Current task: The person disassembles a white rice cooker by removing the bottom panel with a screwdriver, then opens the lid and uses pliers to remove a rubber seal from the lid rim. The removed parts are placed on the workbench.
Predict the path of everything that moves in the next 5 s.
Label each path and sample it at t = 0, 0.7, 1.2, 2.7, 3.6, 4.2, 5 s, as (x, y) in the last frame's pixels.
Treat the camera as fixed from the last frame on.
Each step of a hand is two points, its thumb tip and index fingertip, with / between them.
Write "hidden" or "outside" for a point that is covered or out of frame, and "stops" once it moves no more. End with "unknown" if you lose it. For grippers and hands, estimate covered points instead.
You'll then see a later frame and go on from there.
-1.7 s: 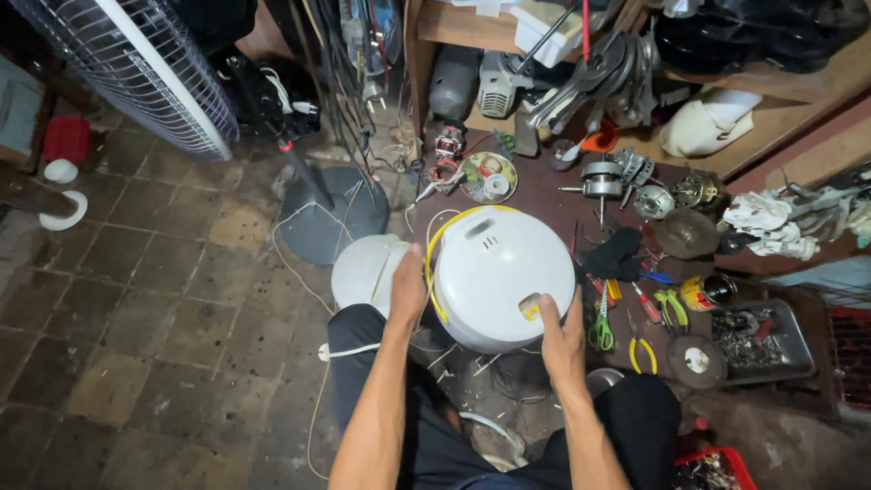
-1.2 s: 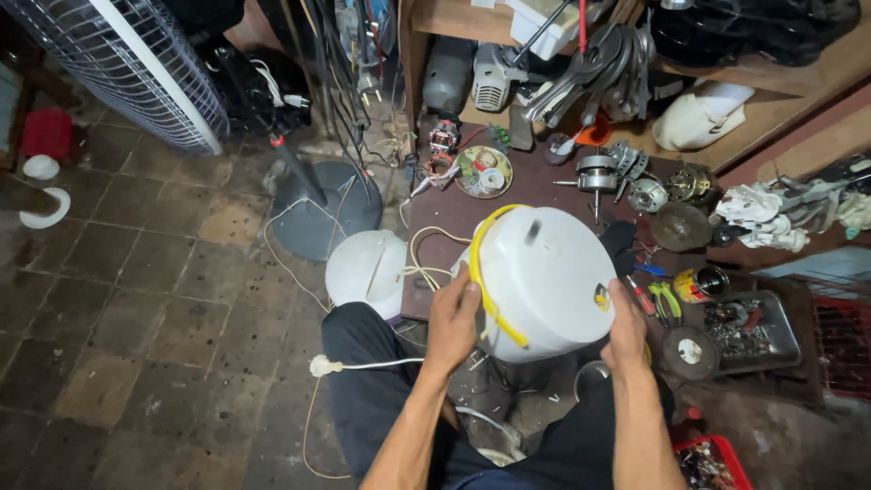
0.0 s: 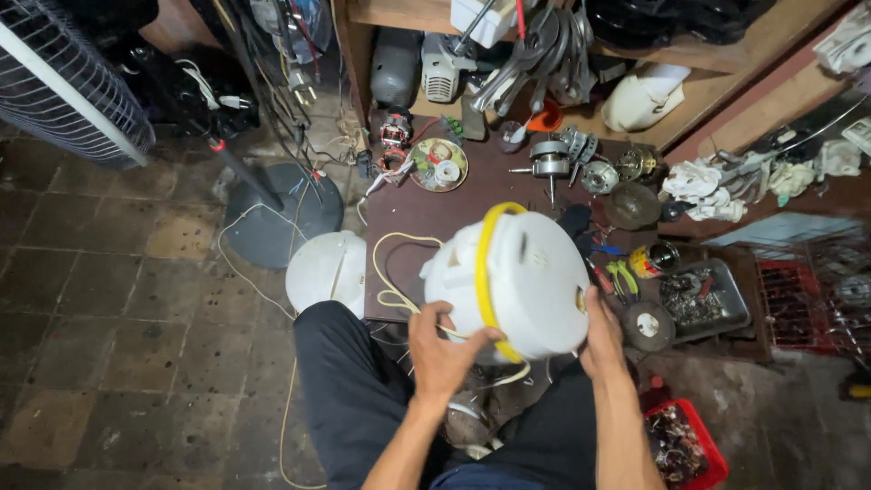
white rice cooker with yellow handle: (509, 283) (463, 274) (470, 255) (469, 254) (470, 251) (469, 248) (469, 262)
white power cord with plug: (388, 279) (388, 279) (388, 279) (370, 294) (442, 266) (373, 309) (384, 346)
left hand: (502, 335)/(449, 309) (406, 308)/(394, 295) (437, 322)/(423, 305) (331, 299)/(331, 291) (428, 286)/(389, 253) (444, 272)/(445, 280) (359, 359)/(355, 354)
right hand: (587, 285)/(582, 282) (521, 299)/(542, 284) (551, 291)/(553, 285) (487, 271)/(496, 274) (490, 307)/(490, 293) (494, 277)/(475, 259) (482, 246)/(506, 267)

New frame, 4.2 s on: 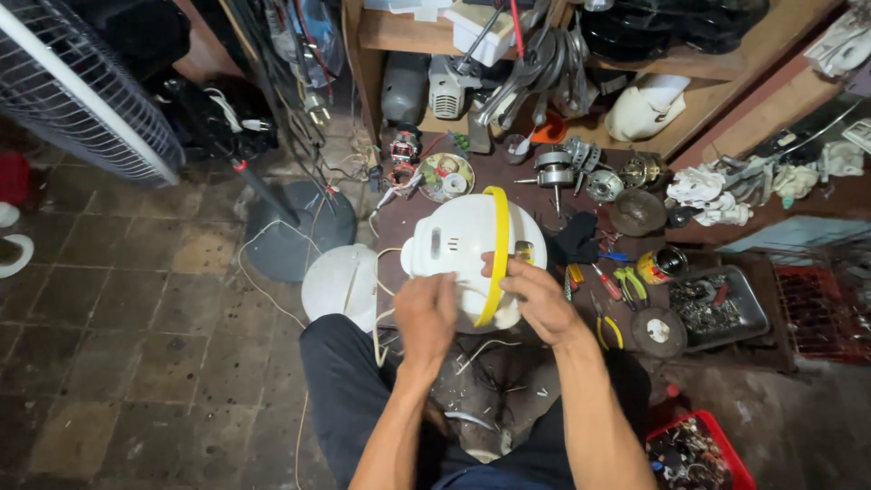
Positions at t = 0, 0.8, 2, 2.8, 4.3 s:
white rice cooker with yellow handle: (476, 255) (476, 268) (470, 272) (469, 273) (482, 248)
white power cord with plug: (385, 316) (392, 352) (419, 349) (445, 352) (445, 352)
white plastic cover panel: hidden (428, 318) (450, 337) (450, 340) (504, 309)
left hand: (451, 277)/(452, 285) (371, 364)/(368, 360) (433, 358)/(415, 362) (418, 241)/(404, 226) (498, 260)/(448, 188)
right hand: (499, 280)/(481, 263) (486, 250)/(510, 269) (467, 286)/(465, 265) (510, 264)/(542, 228) (547, 271)/(547, 263)

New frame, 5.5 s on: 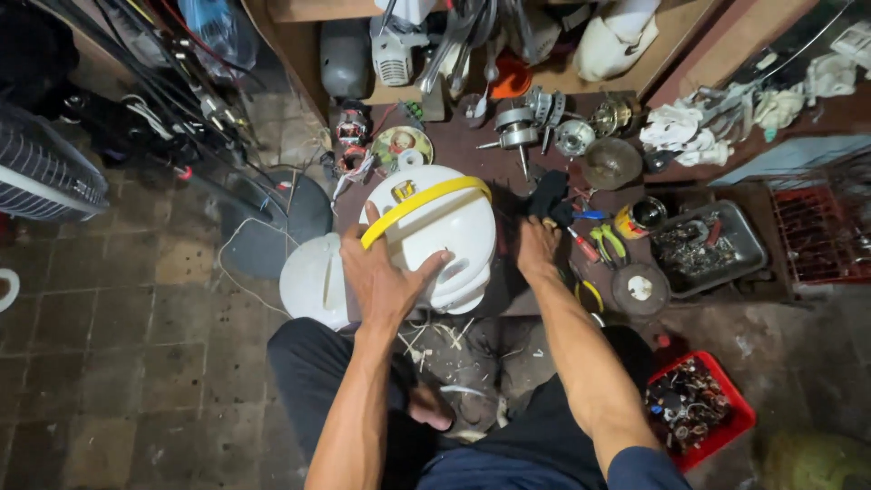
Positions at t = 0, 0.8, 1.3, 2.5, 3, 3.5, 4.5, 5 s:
red-handled screwdriver: hidden (540, 283) (490, 340) (507, 360) (499, 351) (488, 325) (509, 354) (502, 342)
left hand: (445, 255)/(367, 200) (440, 245)/(366, 202) (437, 242)/(374, 215) (393, 258)/(380, 276) (415, 254)/(391, 200) stops
right hand: (525, 235)/(519, 224) (543, 261)/(535, 258) (496, 352)/(490, 334) (507, 349)/(487, 338) (499, 346)/(487, 331) (490, 349)/(493, 325) (515, 350)/(499, 341) (488, 355)/(510, 324)

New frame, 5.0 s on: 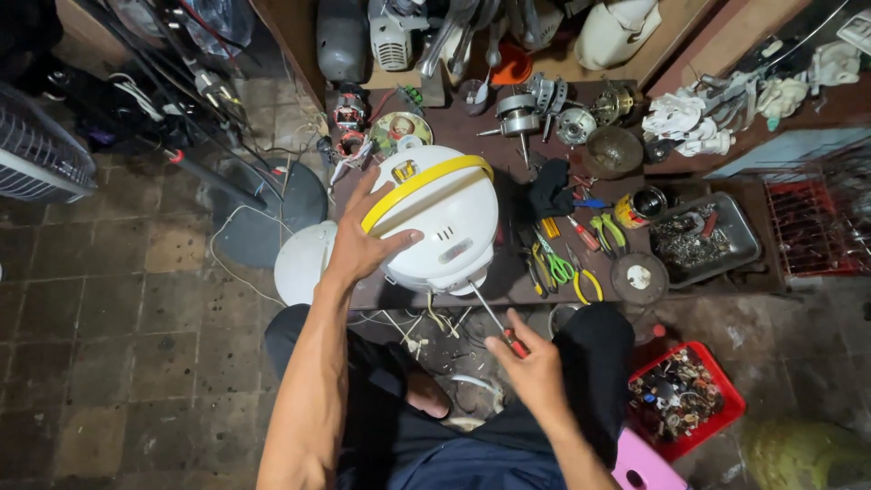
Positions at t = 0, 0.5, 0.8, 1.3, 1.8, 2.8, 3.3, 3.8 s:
red-handled screwdriver: (504, 329) (498, 319) (496, 318) (494, 317) (504, 320) (502, 316) (491, 301) (545, 346)
left hand: (415, 237)/(394, 185) (415, 238)/(393, 184) (419, 248)/(368, 185) (465, 298)/(467, 304) (489, 297)/(493, 291) (489, 291)/(482, 296) (451, 286)/(432, 284) (448, 278)/(421, 280)
right hand: (490, 342)/(512, 312) (501, 338)/(509, 311) (505, 331)/(501, 318) (501, 329)/(501, 317) (507, 337)/(519, 319) (499, 317)/(505, 315) (481, 301)/(487, 287) (474, 291)/(478, 293)

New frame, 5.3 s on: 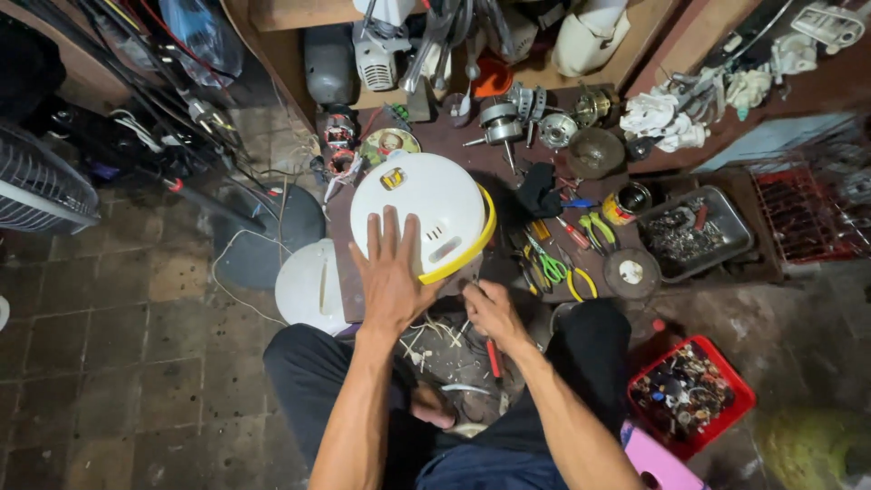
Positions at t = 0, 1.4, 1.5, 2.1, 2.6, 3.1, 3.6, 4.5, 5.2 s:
red-handled screwdriver: (490, 347) (472, 337) (471, 337) (482, 343) (472, 337) (476, 336) (474, 337) (505, 336) (475, 334)

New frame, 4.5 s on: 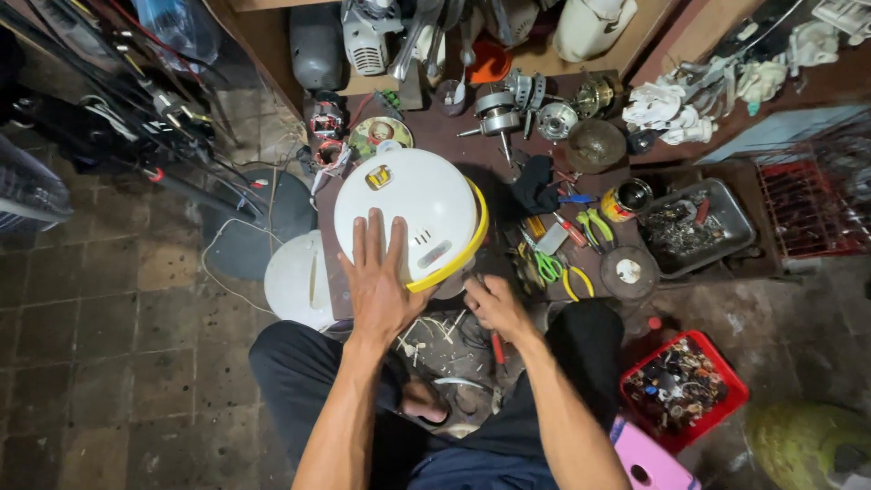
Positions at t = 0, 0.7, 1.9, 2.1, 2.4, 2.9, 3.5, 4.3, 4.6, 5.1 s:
white rice cooker with yellow handle: (410, 219) (411, 218) (394, 196) stops
red-handled screwdriver: (495, 338) (465, 334) (530, 336) (519, 351) (521, 355) (519, 361) (505, 395) (515, 367) stops
white plastic cover panel: (456, 282) (457, 283) (506, 276) (499, 292) (503, 296) (501, 297) (468, 330) (445, 326) (474, 335) (473, 330)
left hand: (437, 285)/(401, 220) (439, 280)/(402, 218) (397, 226)/(374, 194) (373, 200)/(360, 180) (370, 185)/(327, 174) (404, 285)/(386, 279) (481, 342)/(440, 319) (469, 359)/(406, 308) (493, 379)/(433, 306) (492, 376)/(430, 304)
right hand: (466, 277)/(469, 306) (461, 289)/(465, 305) (511, 279)/(515, 295) (504, 293)/(510, 308) (509, 298)/(514, 312) (503, 302)/(513, 316) (480, 355)/(489, 364) (488, 341)/(483, 348) (488, 344)/(492, 355) (483, 357)/(484, 337)

